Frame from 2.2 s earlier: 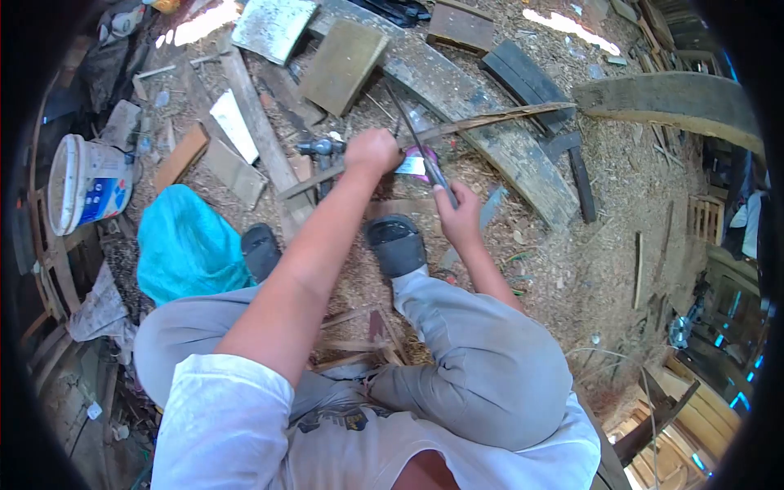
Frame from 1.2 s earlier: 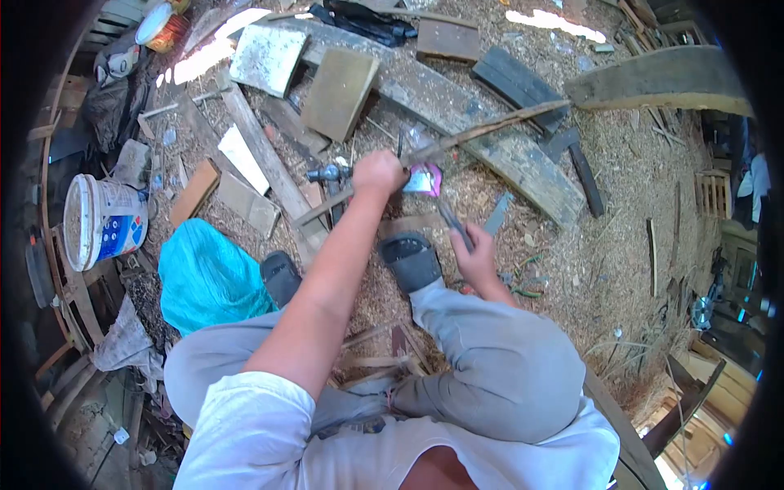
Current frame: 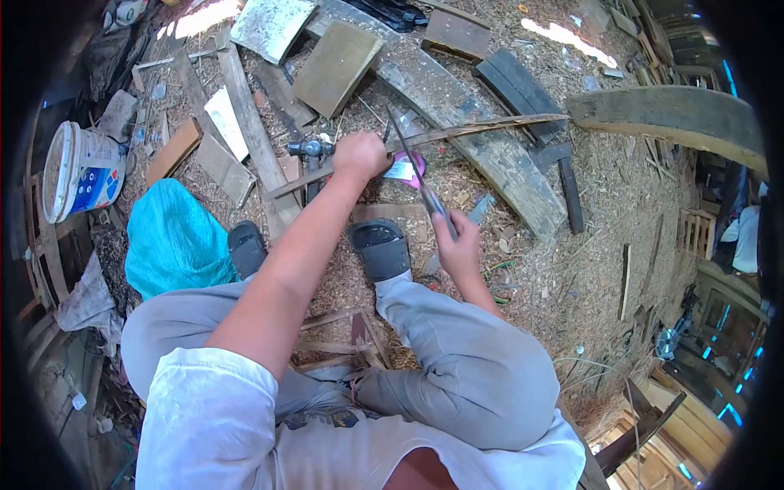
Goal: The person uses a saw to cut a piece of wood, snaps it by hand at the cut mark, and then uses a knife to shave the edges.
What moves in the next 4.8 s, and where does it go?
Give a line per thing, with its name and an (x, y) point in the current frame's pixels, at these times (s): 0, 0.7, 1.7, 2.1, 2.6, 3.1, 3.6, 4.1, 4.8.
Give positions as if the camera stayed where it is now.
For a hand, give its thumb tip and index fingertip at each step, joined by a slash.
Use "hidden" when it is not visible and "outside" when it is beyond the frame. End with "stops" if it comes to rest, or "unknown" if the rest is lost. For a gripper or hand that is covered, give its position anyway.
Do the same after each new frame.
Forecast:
hand saw with dark handle: (423, 184) (419, 186) (418, 188) (417, 179) (410, 154) (422, 197) (411, 156) (421, 191) (420, 183)
right hand: (434, 212)/(439, 229) (427, 210)/(434, 225) (426, 211)/(429, 219) (426, 203)/(429, 214) (421, 194)/(428, 209) (428, 213)/(428, 224) (423, 193)/(428, 207) (425, 213)/(426, 225) (429, 208)/(429, 220)

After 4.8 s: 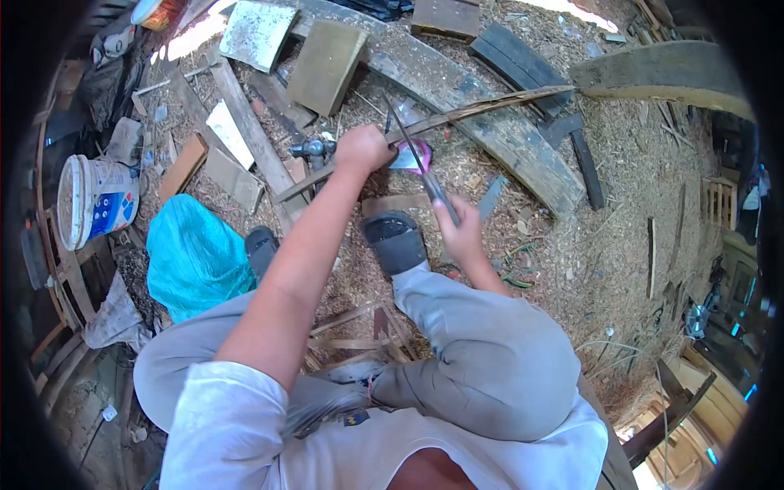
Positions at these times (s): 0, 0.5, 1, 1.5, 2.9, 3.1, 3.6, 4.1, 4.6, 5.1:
hand saw with dark handle: (424, 170) (422, 168) (427, 173) (507, 201) (491, 198) stops
long thin weathered wood strip: (423, 125) (422, 126) (422, 126) (423, 123) (140, 290) (113, 252) (288, 243) (284, 258) (280, 251) (277, 252)
left hand: (394, 147)/(374, 141) (394, 147)/(374, 143) (396, 147)/(375, 142) (392, 149)/(374, 140) (119, 275)/(64, 273) (82, 259)/(38, 247) (130, 238)/(132, 198) (152, 226)/(153, 214) (246, 189)/(243, 163) (247, 192)/(244, 166)
right hand: (435, 195)/(437, 208) (429, 189)/(432, 201) (443, 207)/(449, 220) (471, 241)/(482, 243) (290, 349)/(301, 300) (207, 292)/(219, 238) (302, 269)/(320, 244) (289, 268)/(315, 281) (292, 260)/(322, 264) (285, 257)/(316, 261)

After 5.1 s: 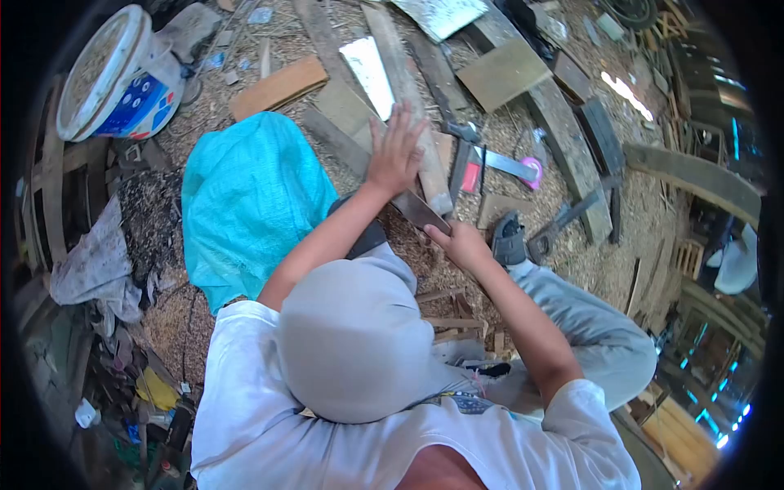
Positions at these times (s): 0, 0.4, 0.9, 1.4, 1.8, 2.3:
long thin weathered wood strip: (426, 218) (422, 218) (428, 211) (431, 223) (431, 223) (443, 214)
left hand: (425, 146)/(431, 118) (415, 127)/(422, 102) (409, 127)/(415, 103) (403, 154)/(402, 130) (440, 95)/(440, 39) (379, 128)/(378, 104)
right hand: (427, 226)/(445, 237) (429, 226)/(447, 239) (429, 226)/(450, 227) (446, 244)/(459, 223) (424, 238)/(448, 242) (433, 213)/(454, 221)

